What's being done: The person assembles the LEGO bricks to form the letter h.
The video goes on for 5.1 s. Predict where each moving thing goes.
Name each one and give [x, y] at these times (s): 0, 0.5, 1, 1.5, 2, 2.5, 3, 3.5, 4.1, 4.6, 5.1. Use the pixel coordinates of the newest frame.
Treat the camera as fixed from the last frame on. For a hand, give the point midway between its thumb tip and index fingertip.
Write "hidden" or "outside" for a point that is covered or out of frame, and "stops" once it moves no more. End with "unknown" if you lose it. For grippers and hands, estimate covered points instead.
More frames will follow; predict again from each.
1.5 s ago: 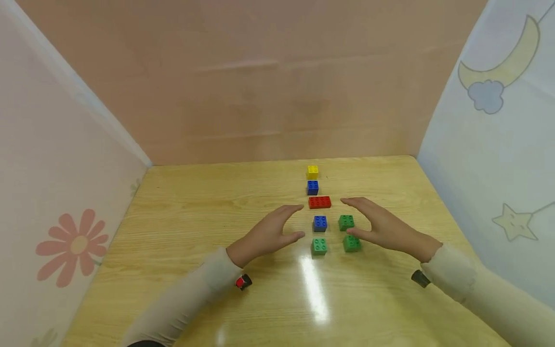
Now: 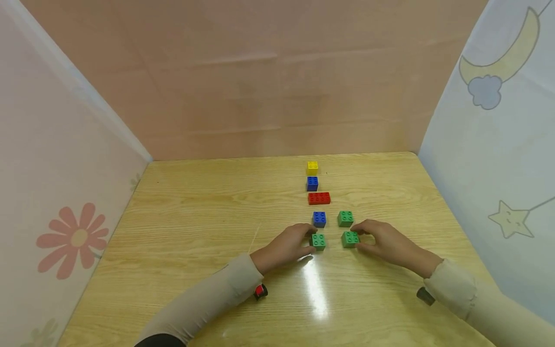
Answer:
green square LEGO brick: [350, 239] [349, 238] [338, 235] [326, 235] [321, 234] [318, 236] stops
right hand: [360, 241] [358, 241] [348, 237] [336, 237] [330, 238] [327, 239] stops

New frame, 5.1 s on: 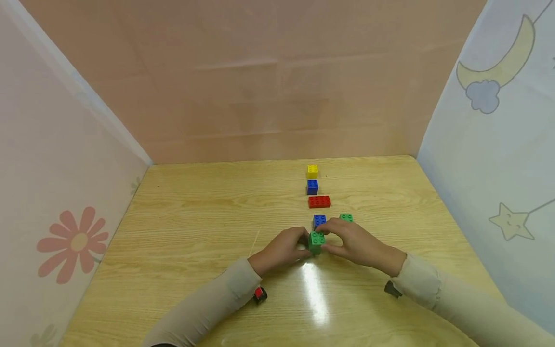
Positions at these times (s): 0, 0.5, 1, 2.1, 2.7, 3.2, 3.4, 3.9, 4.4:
green square LEGO brick: [315, 251] [315, 251] [316, 251] [316, 252] [315, 252] [315, 252] [314, 253] [302, 247] [290, 241]
green square LEGO brick: [317, 239] [318, 239] [318, 239] [318, 241] [317, 241] [316, 241] [315, 242] [303, 237] [290, 230]
left hand: [316, 251] [316, 251] [316, 251] [316, 252] [315, 252] [315, 252] [313, 252] [302, 247] [291, 241]
right hand: [324, 243] [322, 243] [323, 243] [322, 245] [322, 245] [323, 245] [329, 242] [332, 235] [338, 230]

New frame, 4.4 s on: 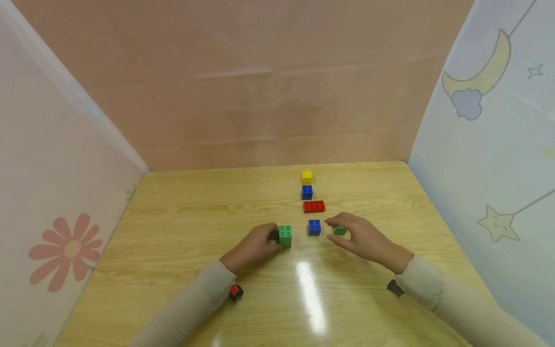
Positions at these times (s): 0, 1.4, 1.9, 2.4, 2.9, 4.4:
green square LEGO brick: [285, 233] [275, 228] stops
left hand: [286, 244] [277, 237] [278, 224] [307, 217] [325, 227] [317, 227]
right hand: [332, 233] [348, 227] stops

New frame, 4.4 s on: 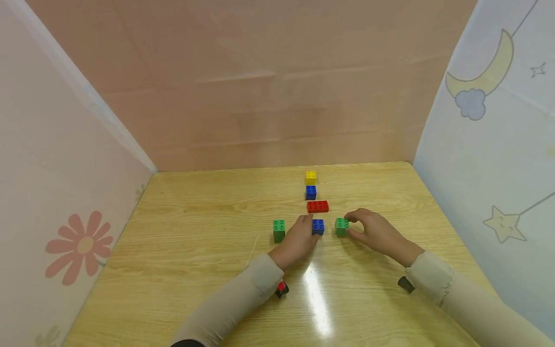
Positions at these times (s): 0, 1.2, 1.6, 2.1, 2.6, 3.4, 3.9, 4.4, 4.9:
green square LEGO brick: [342, 227] [337, 226] [333, 227] [329, 232] [326, 236] stops
blue square LEGO brick: [318, 227] [320, 235] [320, 241] [321, 245] [322, 246] stops
left hand: [320, 226] [320, 237] [321, 243] [324, 247] stops
right hand: [351, 227] [348, 227] [343, 229] [339, 234] [336, 238] [334, 240] stops

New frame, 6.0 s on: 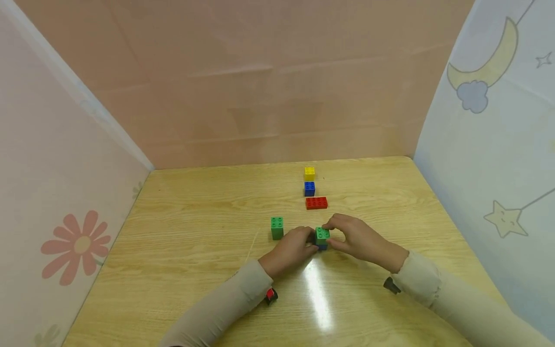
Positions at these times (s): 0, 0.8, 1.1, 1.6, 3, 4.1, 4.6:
left hand: [323, 245] [322, 246] [322, 246] [323, 246] [322, 245] [323, 246] [322, 234]
right hand: [330, 240] [330, 240] [330, 241] [330, 241] [330, 240] [328, 237] [338, 217]

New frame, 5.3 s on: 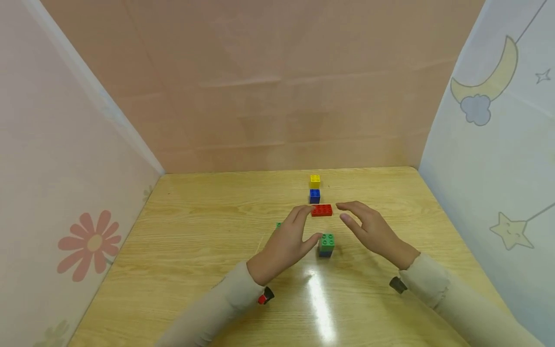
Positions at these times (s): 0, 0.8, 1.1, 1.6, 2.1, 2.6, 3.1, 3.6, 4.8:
green square LEGO brick: [283, 240] [283, 240] [283, 240] [283, 240] [283, 240] [283, 240] [284, 241] [283, 242] [294, 246]
green square LEGO brick: [278, 226] [278, 226] [278, 226] [278, 226] [278, 226] [278, 226] [283, 229] [283, 230] [294, 235]
left hand: [322, 224] [285, 222] [283, 227] [285, 232] [286, 232] [285, 231] [286, 233] [286, 234] [296, 238]
right hand: [344, 213] [340, 210] [337, 210] [335, 210] [336, 211] [335, 211] [334, 212] [335, 214] [333, 219]

